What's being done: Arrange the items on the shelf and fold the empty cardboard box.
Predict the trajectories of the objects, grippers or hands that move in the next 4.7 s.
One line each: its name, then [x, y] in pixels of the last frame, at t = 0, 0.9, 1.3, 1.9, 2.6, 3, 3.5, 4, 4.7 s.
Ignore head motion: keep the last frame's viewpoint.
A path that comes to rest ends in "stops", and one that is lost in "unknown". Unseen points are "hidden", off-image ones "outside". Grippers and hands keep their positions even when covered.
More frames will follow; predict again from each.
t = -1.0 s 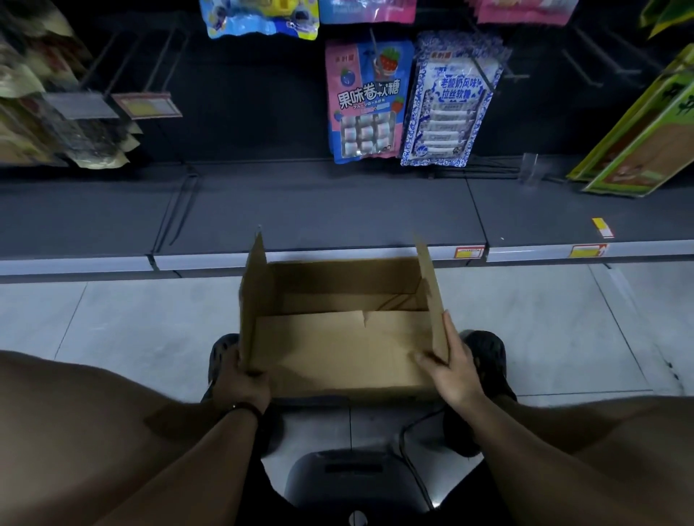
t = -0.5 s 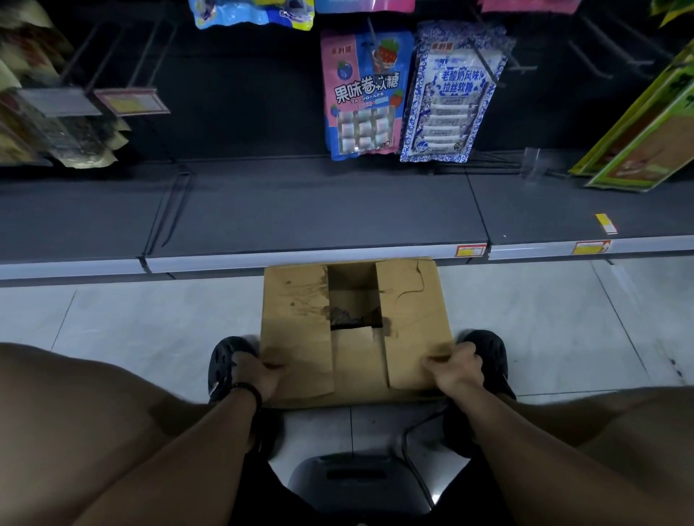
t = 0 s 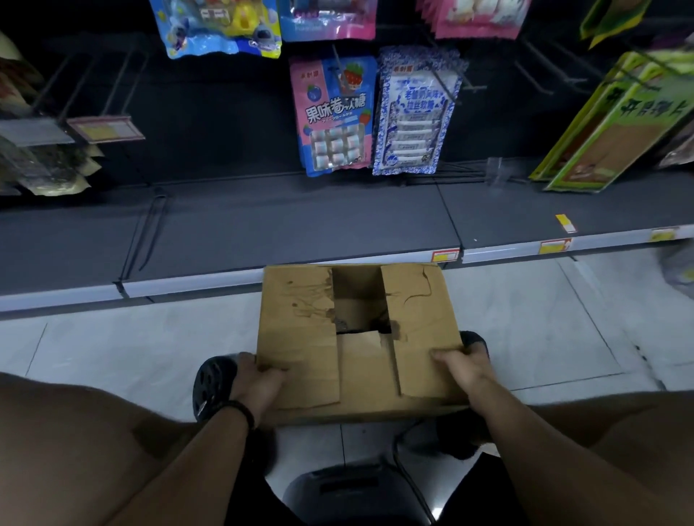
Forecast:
brown cardboard box: [362, 342] hidden hidden hidden hidden hidden outside outside outside

